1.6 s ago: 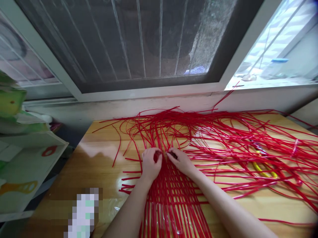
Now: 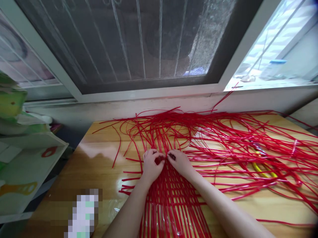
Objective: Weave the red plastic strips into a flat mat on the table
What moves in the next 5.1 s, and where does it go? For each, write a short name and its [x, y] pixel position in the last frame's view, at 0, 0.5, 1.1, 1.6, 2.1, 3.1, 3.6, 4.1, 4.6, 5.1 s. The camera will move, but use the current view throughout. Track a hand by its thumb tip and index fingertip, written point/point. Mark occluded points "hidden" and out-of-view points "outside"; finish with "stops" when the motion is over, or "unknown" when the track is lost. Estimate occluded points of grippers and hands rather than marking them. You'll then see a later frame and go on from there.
single red plastic strip: [166, 156] [164, 156] [163, 155] [164, 155] [164, 156] [163, 155] [159, 156] [157, 159] [158, 159] [160, 157]
left hand: [163, 161]/[165, 157] [161, 154]/[160, 149] [158, 154]/[158, 149] [161, 153]/[158, 147] [162, 156]/[159, 152] [159, 154]/[159, 148] [154, 154]/[152, 149] [152, 158]/[149, 155] [154, 158]/[150, 154] [160, 161]/[160, 157]
right hand: [169, 155]/[167, 157] [167, 158]/[167, 159] [166, 158]/[163, 157] [166, 157]/[164, 157] [166, 157]/[164, 156] [166, 159]/[166, 156] [164, 162]/[159, 152] [162, 161]/[158, 160] [162, 160]/[160, 159] [162, 157]/[163, 160]

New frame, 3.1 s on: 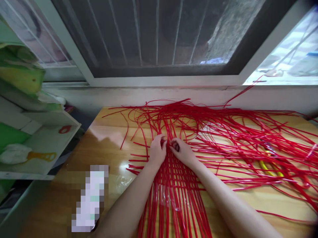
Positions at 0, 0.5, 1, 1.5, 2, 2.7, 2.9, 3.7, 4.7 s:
single red plastic strip: [168, 143] [164, 144] [162, 146] [164, 146] [165, 145] [164, 144] stops
left hand: [164, 142]/[165, 136] [160, 141]/[158, 136] [158, 145]/[156, 141] [160, 145]/[156, 140] [165, 149]/[165, 145] [165, 149]/[161, 140] [165, 149]/[162, 145] [159, 144]/[160, 140] [157, 147]/[160, 145]
right hand: [171, 147]/[171, 145] [169, 150]/[165, 140] [167, 149]/[163, 147] [167, 148]/[165, 147] [167, 144]/[168, 148] [166, 144]/[166, 146] [166, 144]/[166, 146] [165, 145]/[165, 145] [163, 145]/[161, 147]

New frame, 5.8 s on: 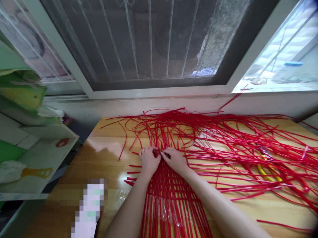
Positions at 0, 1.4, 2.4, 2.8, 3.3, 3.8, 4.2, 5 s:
right hand: [163, 153]/[163, 157] [161, 154]/[158, 153] [162, 151]/[161, 153] [164, 154]/[163, 156] [163, 151]/[162, 154] stops

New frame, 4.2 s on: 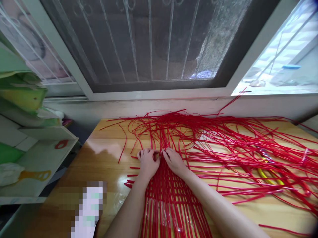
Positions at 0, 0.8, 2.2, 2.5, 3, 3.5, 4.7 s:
single red plastic strip: [161, 153] [161, 152] [157, 153] [154, 154] [156, 152] [156, 151] [152, 153]
left hand: [159, 156]/[158, 152] [158, 155]/[158, 155] [149, 152]/[148, 148] [151, 151]/[148, 148] [157, 154]/[154, 151] [155, 157]/[156, 155] [145, 152]/[146, 147]
right hand: [164, 152]/[162, 155] [163, 151]/[162, 155] [163, 155]/[160, 149] [158, 155]/[156, 154] [159, 152]/[157, 154] [158, 149]/[159, 152] [154, 154]/[152, 155]

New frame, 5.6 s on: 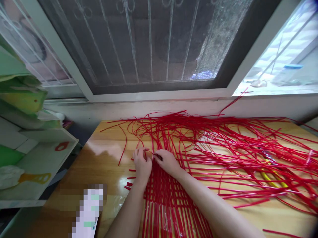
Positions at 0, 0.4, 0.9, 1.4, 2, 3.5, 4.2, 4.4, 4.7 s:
single red plastic strip: [153, 154] [154, 154] [154, 153] [154, 157] [150, 157] [162, 157] [162, 159] stops
left hand: [146, 157]/[148, 150] [153, 156]/[152, 152] [152, 156]/[149, 150] [150, 158]/[149, 154] [147, 155]/[140, 146] [137, 156]/[135, 154] [135, 155]/[133, 149] [139, 154]/[138, 148] [143, 216]/[140, 211]
right hand: [155, 156]/[153, 156] [156, 155]/[153, 154] [157, 154]/[157, 157] [158, 160]/[157, 161] [157, 160]/[153, 159] [189, 160]/[188, 160] [194, 156]/[190, 155] [204, 163]/[199, 160] [225, 214]/[223, 213]

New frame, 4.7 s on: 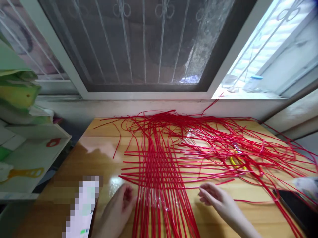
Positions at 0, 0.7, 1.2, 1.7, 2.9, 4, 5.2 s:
woven red plastic strip mat: [159, 174] [161, 181] [161, 179] [161, 179] [159, 177] [159, 177] [161, 180]
smartphone with lit screen: [83, 208] [83, 208] [83, 208] [83, 208] [83, 208] hidden [73, 188]
left hand: [137, 196]/[134, 193] [138, 220]/[140, 219] [143, 217]/[142, 210] [142, 200]/[148, 202] [109, 224]/[105, 219] unknown
right hand: [200, 189]/[200, 190] [191, 225]/[196, 237] [195, 225]/[196, 230] [193, 220]/[193, 223] [193, 220]/[198, 223] [195, 218]/[197, 221] [189, 212]/[194, 225]

